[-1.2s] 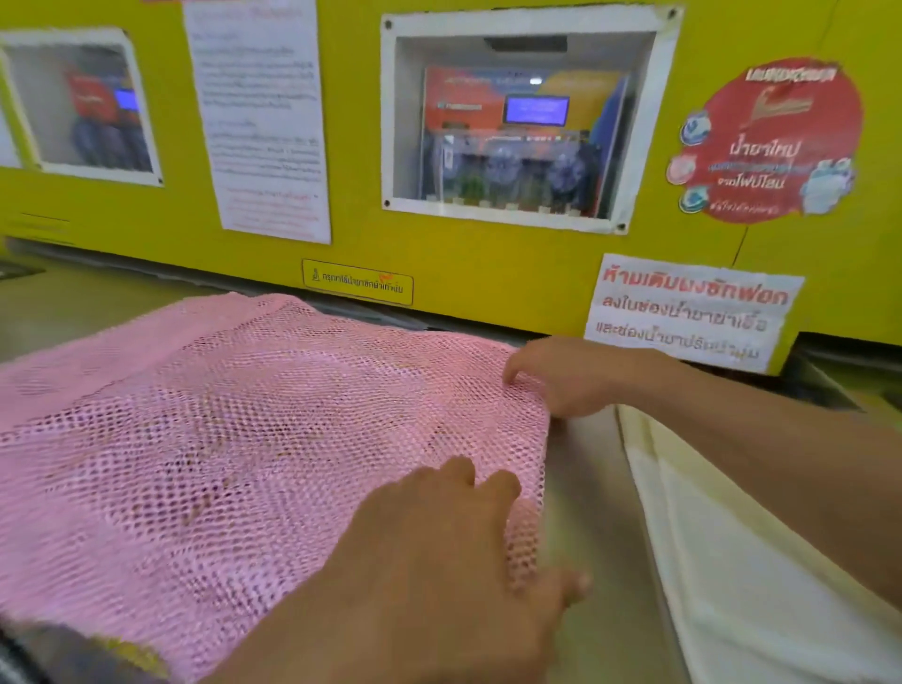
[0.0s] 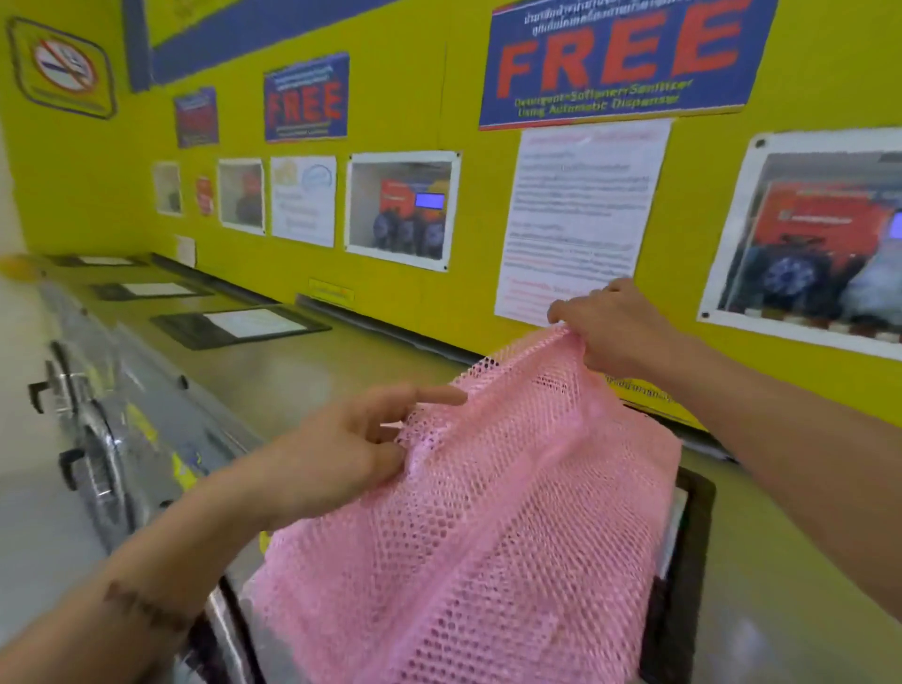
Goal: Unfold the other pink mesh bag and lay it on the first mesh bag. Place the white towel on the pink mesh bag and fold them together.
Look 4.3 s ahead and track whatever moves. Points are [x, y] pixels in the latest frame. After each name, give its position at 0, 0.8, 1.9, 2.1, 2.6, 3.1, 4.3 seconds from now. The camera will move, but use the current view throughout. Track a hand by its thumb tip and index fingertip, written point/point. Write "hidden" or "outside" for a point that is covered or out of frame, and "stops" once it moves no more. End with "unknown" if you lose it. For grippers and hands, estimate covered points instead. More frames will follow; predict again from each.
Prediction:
pink mesh bag: [500, 529] [406, 475] outside stops
white towel: hidden hidden hidden outside outside outside [443, 495]
left hand: [401, 450]/[465, 397] [457, 443]/[458, 421] outside outside outside [727, 411]/[768, 340] [340, 496]/[373, 476]
right hand: [590, 336]/[558, 322] [516, 433]/[521, 402] outside outside outside outside/[878, 403] [527, 435]/[514, 439]

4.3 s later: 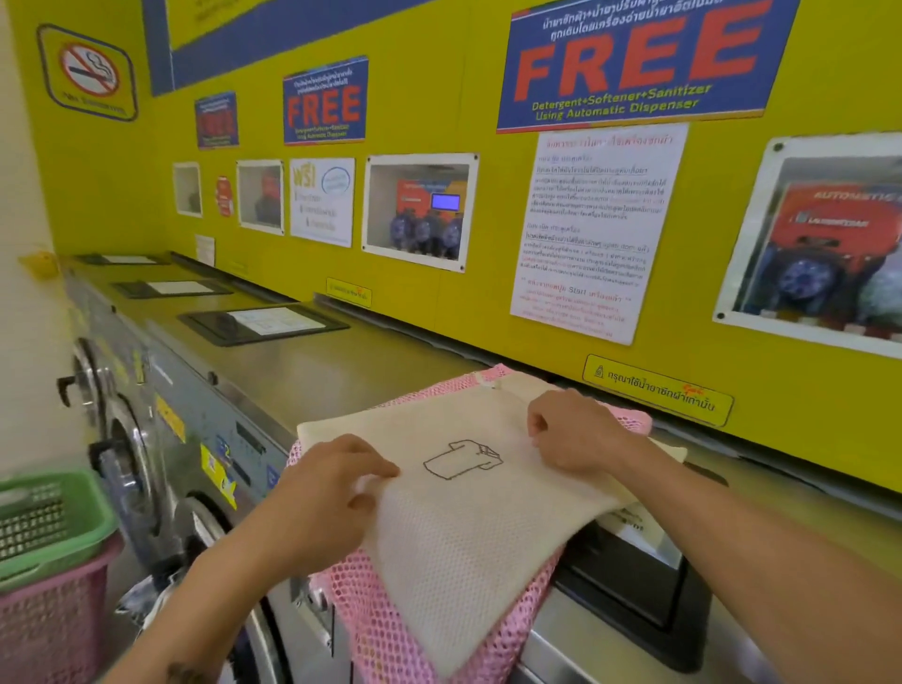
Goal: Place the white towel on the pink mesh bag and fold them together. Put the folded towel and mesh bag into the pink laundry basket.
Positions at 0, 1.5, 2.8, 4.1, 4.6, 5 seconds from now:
pink mesh bag: [395, 621] [394, 567] [517, 429] [477, 422] [441, 412] [425, 432]
white towel: [472, 487] [449, 467] hidden [496, 481] [456, 468] [436, 507]
left hand: [372, 487]/[402, 469] [327, 550]/[350, 480] [500, 403]/[478, 372] [411, 395]/[424, 358] [407, 389]/[396, 355] [381, 406]/[393, 349]
right hand: [546, 432]/[534, 435] [436, 579]/[378, 489] [553, 398]/[541, 390] [533, 403]/[521, 378] [483, 405]/[481, 365] [479, 428]/[465, 373]

